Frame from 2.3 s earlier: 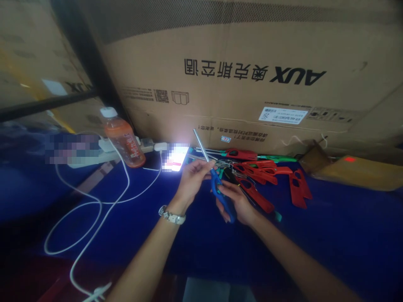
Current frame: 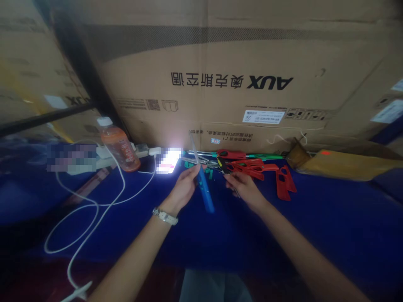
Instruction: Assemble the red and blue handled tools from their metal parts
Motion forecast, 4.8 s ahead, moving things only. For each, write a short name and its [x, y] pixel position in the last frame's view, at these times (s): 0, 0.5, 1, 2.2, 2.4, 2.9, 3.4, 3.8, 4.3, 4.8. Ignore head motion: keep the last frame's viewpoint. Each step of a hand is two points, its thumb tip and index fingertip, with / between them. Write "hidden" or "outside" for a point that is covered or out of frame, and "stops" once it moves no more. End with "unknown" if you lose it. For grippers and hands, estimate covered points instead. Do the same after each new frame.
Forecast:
blue long-neck lighter: [203, 183] [202, 179] [200, 181] [201, 186] [202, 183] [202, 180] [212, 189] [207, 189] stops
black and yellow screwdriver: [223, 166] [219, 161] [228, 155] [201, 172] [202, 172] [202, 169] [216, 168] [231, 157] [232, 152] [221, 153]
left hand: [202, 164]/[205, 168] [194, 157]/[195, 165] [194, 161]/[188, 174] [192, 162]/[205, 166] [198, 162]/[208, 172] [184, 178]/[181, 176] [206, 184]/[209, 180] [201, 192]/[203, 185] [213, 191]/[205, 181] [213, 192]/[205, 175]
right hand: [222, 176]/[228, 182] [215, 169]/[219, 178] [225, 163]/[228, 177] [204, 183]/[212, 196] [207, 182]/[213, 194] [209, 180]/[215, 193] [211, 183]/[217, 200] [224, 169]/[216, 171] [229, 158]/[227, 164] [217, 164]/[215, 163]

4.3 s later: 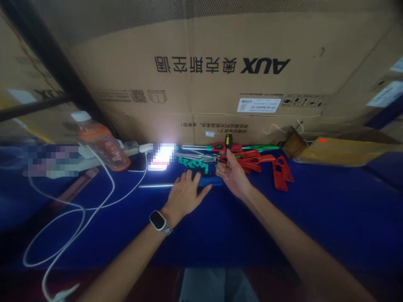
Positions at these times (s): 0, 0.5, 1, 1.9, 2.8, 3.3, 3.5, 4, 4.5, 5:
black and yellow screwdriver: [228, 143] [216, 146] [230, 153] [236, 149] [226, 151] [226, 153] [224, 150] [223, 150] [225, 152] [221, 151]
left hand: [210, 186]/[201, 176] [210, 187]/[201, 170] [209, 186]/[199, 169] [209, 188]/[196, 167] [208, 188]/[197, 167] [209, 188]/[197, 168] [208, 188]/[197, 169] stops
right hand: [225, 151]/[223, 157] [213, 158]/[211, 157] [217, 162]/[219, 161] [223, 159]/[224, 159] [216, 164]/[216, 162] [215, 168]/[212, 165] [214, 167]/[214, 163] [215, 162]/[210, 153] [212, 162]/[220, 158] [210, 163]/[212, 164]

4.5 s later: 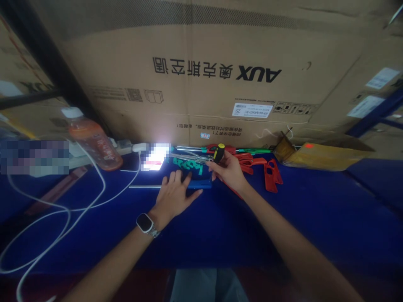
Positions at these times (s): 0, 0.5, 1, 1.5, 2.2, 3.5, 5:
right hand: [206, 164]/[214, 161] [204, 165]/[206, 166] [210, 161]/[206, 157] [201, 159]/[205, 157] [206, 162]/[208, 156] [209, 163]/[209, 162] [203, 161]/[213, 159]

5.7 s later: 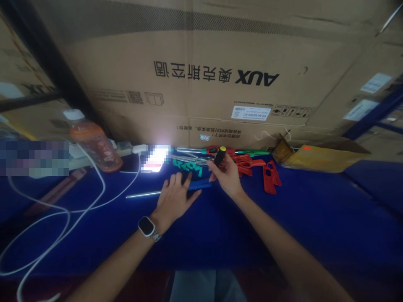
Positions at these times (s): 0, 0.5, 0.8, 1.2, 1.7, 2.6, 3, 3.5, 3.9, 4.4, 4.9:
blue long-neck lighter: [194, 185] [194, 185] [194, 185] [194, 185] [194, 185] [195, 184] [186, 175] [206, 156] [216, 142] [212, 147] [212, 147]
black and yellow screwdriver: [220, 156] [218, 157] [220, 156] [219, 155] [213, 153] [220, 154] [217, 168] [200, 192] stops
left hand: [200, 190]/[191, 172] [199, 190]/[190, 172] [199, 190]/[190, 172] [200, 190]/[190, 173] [200, 189]/[190, 173] [197, 187]/[192, 175] [188, 181]/[186, 172] [203, 157]/[213, 147] [212, 141]/[222, 135] [210, 155]/[213, 153] [196, 187]/[194, 189]
right hand: [207, 164]/[213, 161] [203, 162]/[214, 162] [212, 165]/[207, 163] [202, 160]/[211, 158] [203, 162]/[216, 162] [207, 159]/[213, 159] [210, 172]/[219, 179] [220, 163]/[222, 147] [231, 144]/[228, 141] [232, 161]/[230, 157] [207, 199]/[208, 195]

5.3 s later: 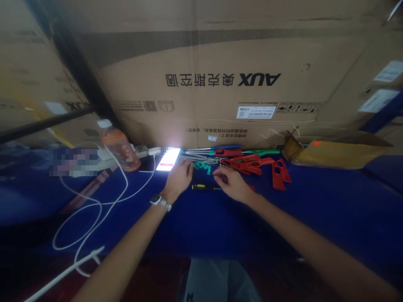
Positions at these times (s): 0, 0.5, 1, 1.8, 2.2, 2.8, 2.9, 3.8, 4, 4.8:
red handle shell half: [248, 186] [233, 181] [234, 169] [219, 164] [225, 169] [235, 180] [235, 180] [229, 173] [241, 166] hidden
red handle shell half: hidden hidden hidden hidden hidden [245, 157] [246, 157] [216, 155] [211, 165] [211, 181]
left hand: [192, 165]/[194, 168] [203, 167]/[205, 167] [222, 162]/[219, 154] [214, 158]/[210, 162] [212, 164]/[208, 168] [243, 162]/[237, 157] [243, 162]/[237, 159] [208, 164]/[206, 156] [205, 170]/[204, 162] [203, 182]/[201, 174]
right hand: [215, 177]/[212, 177] [233, 178]/[234, 177] [231, 168]/[234, 171] [224, 170]/[221, 170] [237, 173]/[230, 172] [255, 174]/[252, 172] [254, 176]/[252, 175] [235, 181]/[237, 176] [240, 165]/[242, 162] [202, 157]/[202, 155]

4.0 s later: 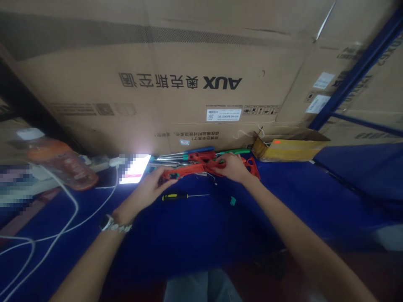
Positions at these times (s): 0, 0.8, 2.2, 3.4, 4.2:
red handle shell half: [183, 172] [186, 188] [185, 185] stops
metal lighter tube with wired igniter: hidden [164, 162] [137, 159] [134, 158] [149, 154]
left hand: [175, 179]/[174, 170] [175, 192]/[173, 183] [152, 159]/[156, 159] [139, 154]/[146, 157] [155, 149]/[156, 156]
right hand: [213, 169]/[215, 166] [174, 164]/[174, 162] [155, 161]/[157, 162] [182, 180]/[177, 171] [187, 180]/[191, 176]

